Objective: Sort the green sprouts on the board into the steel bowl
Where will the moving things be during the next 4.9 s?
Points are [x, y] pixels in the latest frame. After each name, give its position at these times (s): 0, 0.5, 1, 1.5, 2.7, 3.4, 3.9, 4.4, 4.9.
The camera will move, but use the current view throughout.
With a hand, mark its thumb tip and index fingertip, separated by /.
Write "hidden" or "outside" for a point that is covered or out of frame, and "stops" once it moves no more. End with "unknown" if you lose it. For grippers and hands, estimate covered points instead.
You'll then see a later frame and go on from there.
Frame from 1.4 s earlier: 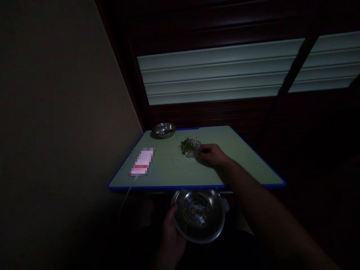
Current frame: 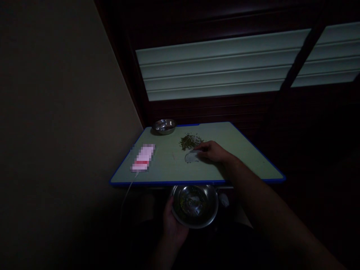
clear plastic scraper: [192, 156] [191, 162] [204, 159] [192, 166] [195, 153] [193, 149] [189, 151] stops
left hand: [175, 196]/[179, 191] [175, 190]/[183, 186] [175, 189]/[182, 184] [175, 188]/[181, 182] [174, 190]/[181, 186] stops
right hand: [198, 156]/[194, 150] [195, 161]/[189, 156] [211, 162]/[210, 158] [199, 168]/[198, 163] [201, 156]/[202, 153] [197, 151]/[196, 153] [195, 153]/[194, 155] stops

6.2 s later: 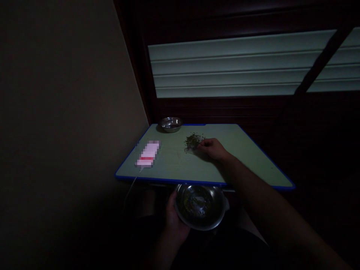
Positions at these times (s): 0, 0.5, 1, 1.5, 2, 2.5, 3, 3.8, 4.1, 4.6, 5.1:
clear plastic scraper: [196, 148] [192, 151] [191, 152] [191, 150] [193, 150] [192, 153] [191, 153] [197, 165] [201, 173] stops
left hand: [178, 191]/[186, 188] [178, 190]/[186, 188] [177, 192]/[184, 189] [178, 192]/[185, 189] [177, 192]/[185, 189] [176, 193]/[185, 189] [175, 192]/[183, 188] [182, 188]/[184, 182] [184, 188]/[188, 181] [187, 188]/[192, 183] [186, 188]/[192, 184]
right hand: [197, 148]/[199, 150] [196, 150]/[199, 153] [196, 151]/[198, 153] [196, 149]/[198, 152] [197, 149]/[199, 151] [198, 150]/[198, 152] [197, 152]/[197, 153] [201, 165]/[194, 160] [203, 173]/[197, 168] [207, 175]/[203, 169] [208, 175]/[204, 169]

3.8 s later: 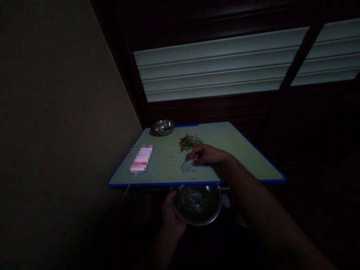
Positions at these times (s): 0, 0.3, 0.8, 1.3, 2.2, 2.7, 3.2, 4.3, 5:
large steel bowl: [196, 203] [198, 204] [201, 205] [201, 205] [201, 212] stops
clear plastic scraper: [191, 166] [195, 174] [196, 175] [196, 175] [196, 144] stops
left hand: [177, 190]/[179, 184] [179, 190]/[183, 183] [182, 190]/[187, 184] [181, 189]/[187, 185] [180, 197]/[186, 194] [180, 200]/[185, 197] stops
right hand: [194, 165]/[188, 161] [197, 173]/[191, 168] [200, 175]/[197, 169] [201, 174]/[198, 169] [200, 144]/[199, 145] [197, 147]/[196, 146] stops

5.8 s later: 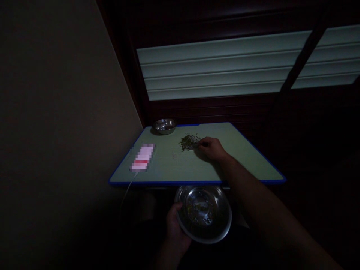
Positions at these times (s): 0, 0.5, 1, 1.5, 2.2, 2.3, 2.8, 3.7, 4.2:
clear plastic scraper: [195, 145] [195, 145] [195, 145] [194, 146] [192, 146] [192, 146] [192, 147] [190, 151] [190, 156]
right hand: [199, 147]/[197, 146] [199, 147]/[197, 147] [199, 148]/[196, 146] [199, 148]/[196, 147] [197, 148]/[194, 147] [197, 148]/[194, 147] [197, 148]/[194, 147] [197, 150]/[195, 150] [195, 154]/[196, 154]

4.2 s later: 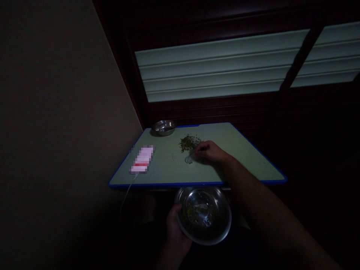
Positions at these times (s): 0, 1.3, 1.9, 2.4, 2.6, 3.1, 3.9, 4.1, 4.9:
clear plastic scraper: [190, 157] [194, 154] [196, 146] [189, 152] [191, 153] [193, 156] [195, 170] [197, 173] [191, 157]
right hand: [195, 155]/[196, 155] [200, 154]/[201, 151] [199, 148]/[200, 147] [195, 153]/[195, 150] [196, 153]/[197, 152] [198, 155]/[199, 153] [196, 168]/[197, 165] [197, 171]/[197, 168] [198, 153]/[198, 152]

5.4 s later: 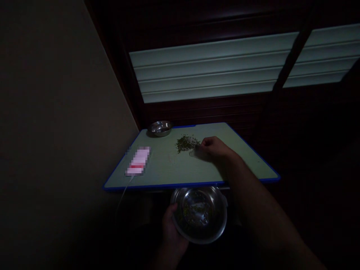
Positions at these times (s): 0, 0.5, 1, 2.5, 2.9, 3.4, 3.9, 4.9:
clear plastic scraper: [195, 151] [209, 163] [184, 162] [187, 146] [185, 148] [184, 150] [184, 150] [182, 147]
right hand: [201, 148]/[203, 148] [211, 162]/[213, 159] [189, 161]/[188, 159] [189, 148]/[188, 146] [190, 149]/[188, 151] [188, 151]/[187, 152] [188, 151]/[187, 154] [184, 149]/[185, 150]

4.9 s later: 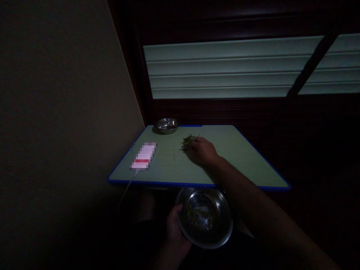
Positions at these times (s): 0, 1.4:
clear plastic scraper: [187, 146] [195, 151]
right hand: [190, 148]/[190, 149] [202, 149]/[202, 152]

